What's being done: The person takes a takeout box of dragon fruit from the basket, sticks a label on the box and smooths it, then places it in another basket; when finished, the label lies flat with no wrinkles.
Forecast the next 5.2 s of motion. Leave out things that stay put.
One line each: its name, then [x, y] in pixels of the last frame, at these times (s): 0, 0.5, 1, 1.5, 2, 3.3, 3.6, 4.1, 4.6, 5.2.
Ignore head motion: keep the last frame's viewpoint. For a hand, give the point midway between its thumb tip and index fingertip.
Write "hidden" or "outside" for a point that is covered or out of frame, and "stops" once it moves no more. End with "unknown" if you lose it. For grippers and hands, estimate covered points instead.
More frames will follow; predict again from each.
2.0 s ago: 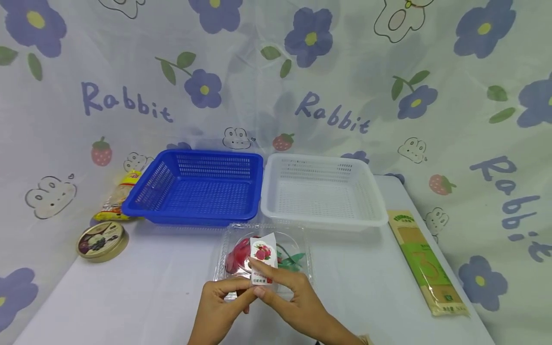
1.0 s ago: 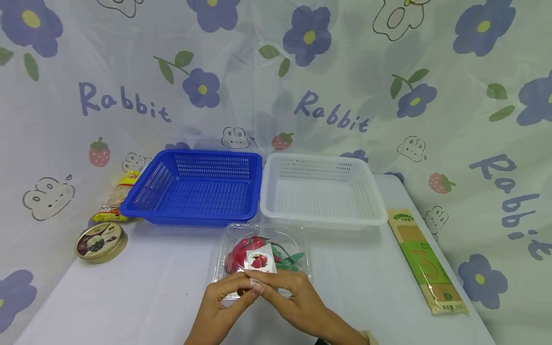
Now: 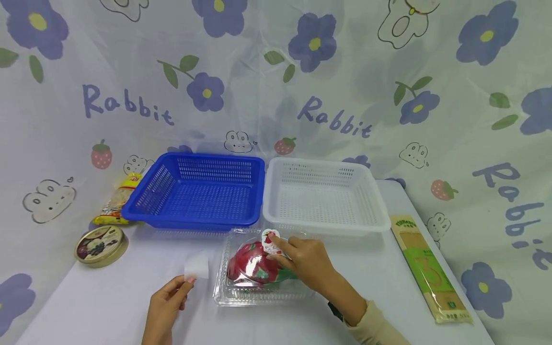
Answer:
white and red dragon fruit label: [272, 242] [272, 249] [272, 252] stops
white label backing paper: [197, 267] [199, 264] [200, 269] [200, 278] [196, 282] stops
left hand: [188, 281] [191, 278] [192, 284] [185, 297] [172, 292] [229, 277] stops
right hand: [262, 251] [263, 256] [264, 260] [264, 264] [263, 252] [263, 259] [268, 257] [298, 256] [300, 276] [299, 276]

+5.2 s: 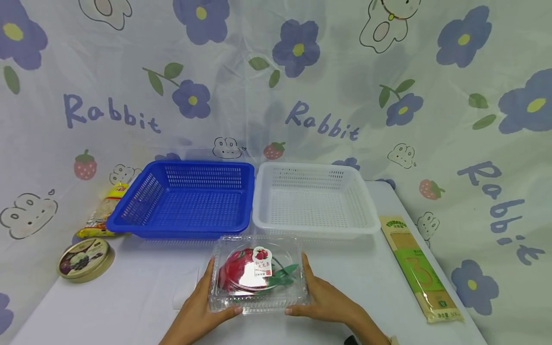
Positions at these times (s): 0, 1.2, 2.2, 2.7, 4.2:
clear plastic box of dragon fruit: [258, 272] [259, 276] [263, 272] [269, 253] [292, 200]
white and red dragon fruit label: [263, 262] [263, 264] [267, 261] [272, 242] [296, 187]
left hand: [220, 283] [219, 289] [220, 284] [226, 263] [248, 208]
right hand: [290, 281] [296, 283] [301, 278] [305, 262] [324, 207]

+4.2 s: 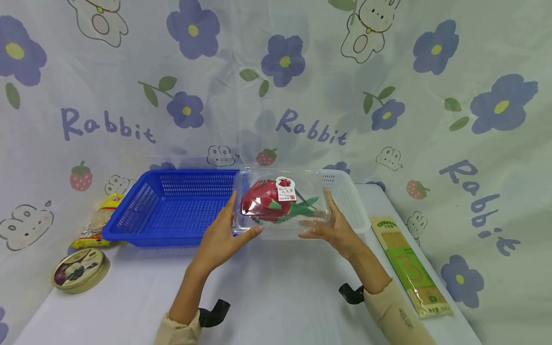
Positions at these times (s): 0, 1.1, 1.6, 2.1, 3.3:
clear plastic box of dragon fruit: [282, 201] [291, 191] [293, 194] [294, 199] [296, 204]
white and red dragon fruit label: [286, 189] [294, 177] [293, 183] [293, 185] [296, 194]
left hand: [240, 210] [250, 219] [254, 221] stops
right hand: [314, 208] [319, 193] [317, 194] [317, 195] [318, 206]

